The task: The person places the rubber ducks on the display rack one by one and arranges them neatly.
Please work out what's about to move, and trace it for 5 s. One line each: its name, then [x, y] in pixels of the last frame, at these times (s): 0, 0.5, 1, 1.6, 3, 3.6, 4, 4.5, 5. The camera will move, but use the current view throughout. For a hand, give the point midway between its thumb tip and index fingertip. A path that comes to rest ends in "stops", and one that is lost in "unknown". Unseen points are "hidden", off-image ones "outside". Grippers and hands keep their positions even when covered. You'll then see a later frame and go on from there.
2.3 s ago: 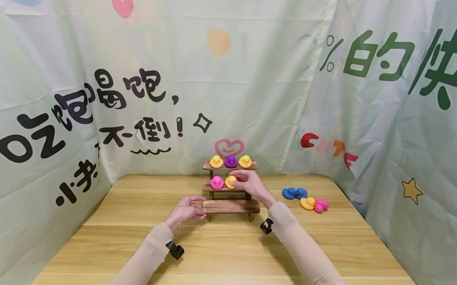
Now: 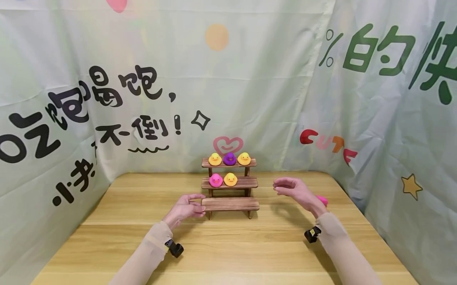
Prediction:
pink rubber duck: [323, 201] [323, 201] [323, 201] [323, 201] [322, 198] [319, 187] [312, 185] [304, 181] [297, 179]
right hand: [280, 187] [292, 190] [308, 188] [320, 190] [324, 193] [321, 185] [313, 180] [306, 178] [302, 178]

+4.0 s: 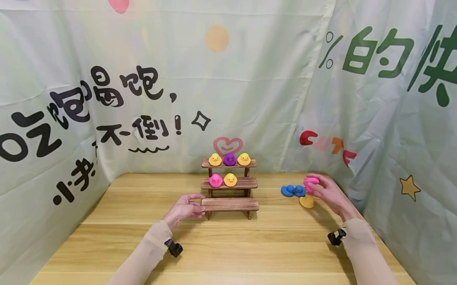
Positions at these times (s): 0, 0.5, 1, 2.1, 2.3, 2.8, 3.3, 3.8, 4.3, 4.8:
pink rubber duck: [311, 185] [304, 182] [296, 179] [274, 177] [270, 177] [261, 179] [253, 179] [249, 180] stops
right hand: [312, 181] [305, 179] [302, 179] [279, 176] [275, 176] [264, 176] [254, 177] [249, 178] stops

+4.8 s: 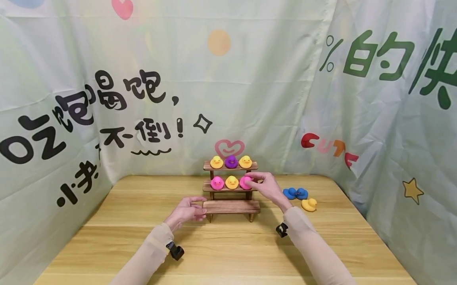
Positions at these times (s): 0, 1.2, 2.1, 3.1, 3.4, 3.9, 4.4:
right hand: [249, 179] [249, 179] [250, 178] [272, 181] [279, 183] [287, 183] [293, 186]

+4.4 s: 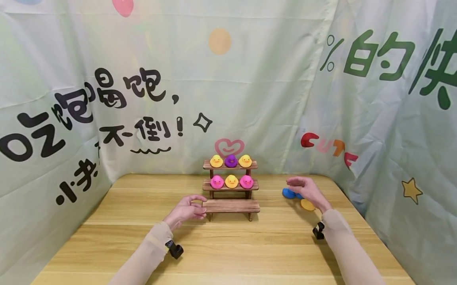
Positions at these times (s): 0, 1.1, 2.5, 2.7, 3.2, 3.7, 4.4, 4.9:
blue rubber duck: [289, 193] [289, 192] [278, 186] [276, 186] [271, 188] [265, 192] [255, 200] [242, 203]
right hand: [292, 185] [294, 190] [281, 185] [279, 185] [273, 188] [268, 191] [257, 199] [244, 202]

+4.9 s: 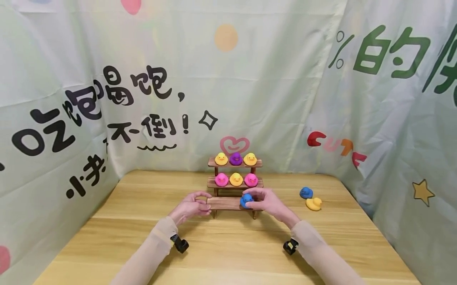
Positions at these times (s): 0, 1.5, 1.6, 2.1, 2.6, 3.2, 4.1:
blue rubber duck: [246, 201] [226, 201] [226, 201] [222, 201] stops
right hand: [248, 200] [227, 201] [226, 201] [223, 201] stops

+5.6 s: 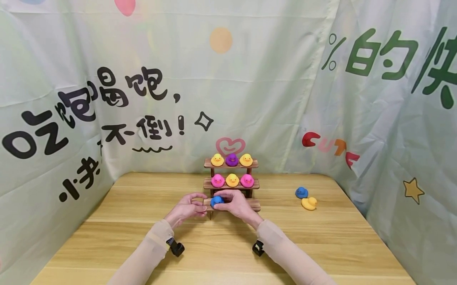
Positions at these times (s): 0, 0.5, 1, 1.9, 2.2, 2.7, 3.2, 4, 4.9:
right hand: [217, 202] [218, 200] [230, 194] [254, 191] [263, 190] [281, 190] [296, 190] [310, 192] [311, 203]

